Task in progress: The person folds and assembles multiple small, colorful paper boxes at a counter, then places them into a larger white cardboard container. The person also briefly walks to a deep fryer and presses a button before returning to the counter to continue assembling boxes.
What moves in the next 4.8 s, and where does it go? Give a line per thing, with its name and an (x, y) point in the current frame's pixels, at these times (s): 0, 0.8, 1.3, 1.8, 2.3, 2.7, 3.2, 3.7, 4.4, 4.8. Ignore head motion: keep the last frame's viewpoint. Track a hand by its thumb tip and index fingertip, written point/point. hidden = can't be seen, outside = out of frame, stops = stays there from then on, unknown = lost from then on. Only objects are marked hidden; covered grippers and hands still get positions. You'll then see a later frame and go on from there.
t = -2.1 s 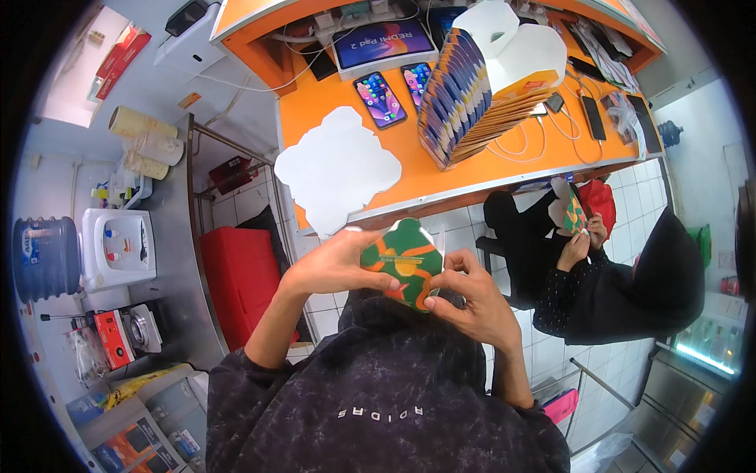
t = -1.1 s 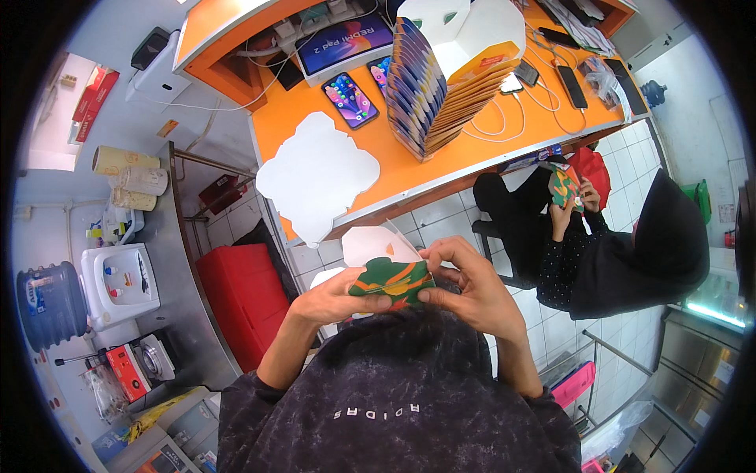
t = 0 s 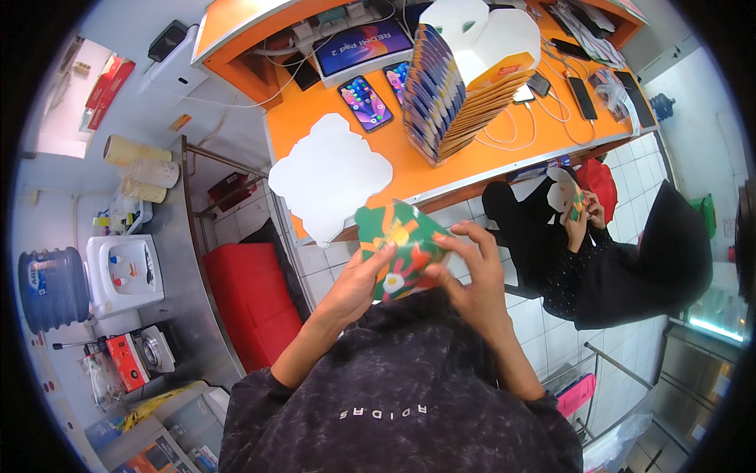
small green patterned paper box: (399, 247) (398, 254) (402, 249) (407, 243) (403, 242) (411, 233) (416, 239) (294, 144) (295, 102) (295, 102)
yellow and orange foldable paper box with white inside: (331, 176) (331, 176) (331, 176) (331, 176) (331, 176) (331, 176) (331, 176) (331, 176) (342, 180) (338, 194)
left hand: (391, 247)/(403, 235) (397, 261)/(400, 245) (400, 262)/(402, 240) (400, 262)/(403, 239) (406, 268)/(411, 243) (413, 282)/(430, 261) (409, 269)/(365, 212) (278, 159)/(269, 155) (302, 163)/(280, 152) (303, 220)/(300, 209)
right hand: (425, 276)/(435, 247) (414, 305)/(412, 291) (416, 287)/(426, 285) (420, 275)/(434, 280) (418, 266)/(444, 243) (448, 258)/(470, 218) (440, 238)/(438, 225) (381, 189)/(405, 166) (403, 183)/(408, 175) (424, 208)/(434, 194)

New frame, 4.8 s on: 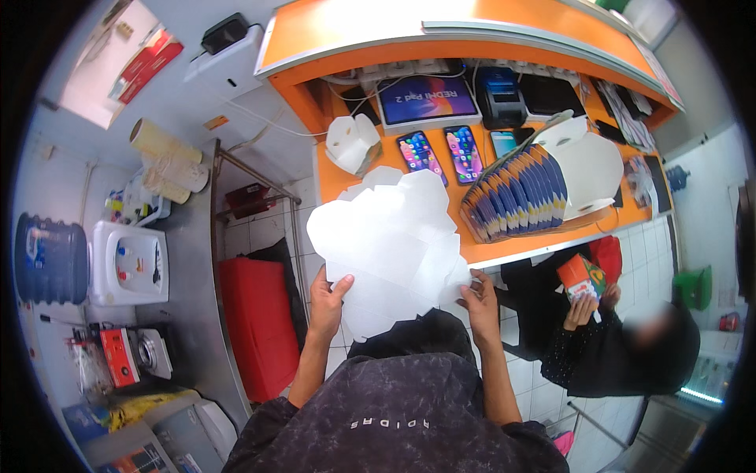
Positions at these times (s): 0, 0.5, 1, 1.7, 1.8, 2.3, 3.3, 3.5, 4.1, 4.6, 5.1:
yellow and orange foldable paper box with white inside: (390, 258) (432, 279) (429, 289) (449, 277) (452, 277) (424, 335) (434, 342) (434, 343) (433, 337) (423, 299) (431, 305)
left hand: (350, 277)/(346, 262) (425, 356)/(441, 329) (454, 330)/(471, 307) (423, 315)/(422, 307) (428, 319)/(426, 309) (410, 335)/(415, 310) (436, 342)/(441, 330) (434, 344)/(441, 331) (427, 332)/(437, 311) (409, 282)/(420, 271) (409, 289)/(422, 278)
right hand: (465, 283)/(474, 269) (472, 302)/(464, 293) (464, 337)/(458, 323) (447, 328)/(451, 309) (447, 329)/(451, 311) (444, 374)/(444, 354) (458, 354)/(478, 340) (461, 354)/(480, 331) (467, 337)/(473, 330) (445, 343)/(459, 316) (425, 350)/(421, 332)

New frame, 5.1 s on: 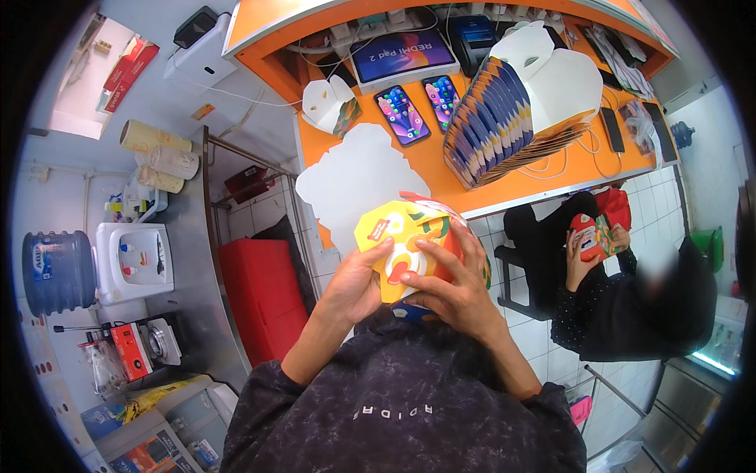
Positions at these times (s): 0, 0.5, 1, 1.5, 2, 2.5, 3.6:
yellow and orange foldable paper box with white inside: (410, 251) (401, 243) (408, 241) (406, 238) (385, 231) (373, 232) (424, 234)
left hand: (386, 236)/(403, 226) (402, 255)/(398, 230) (401, 256)/(400, 230) (389, 251)/(395, 226) (391, 265)/(390, 233) (385, 262)/(380, 230) (402, 282)/(377, 204)
right hand: (413, 304)/(403, 282) (416, 292)/(425, 280) (420, 270)/(434, 271) (424, 258)/(443, 233) (407, 252)/(426, 218) (394, 251)/(414, 214) (476, 258)/(464, 237)

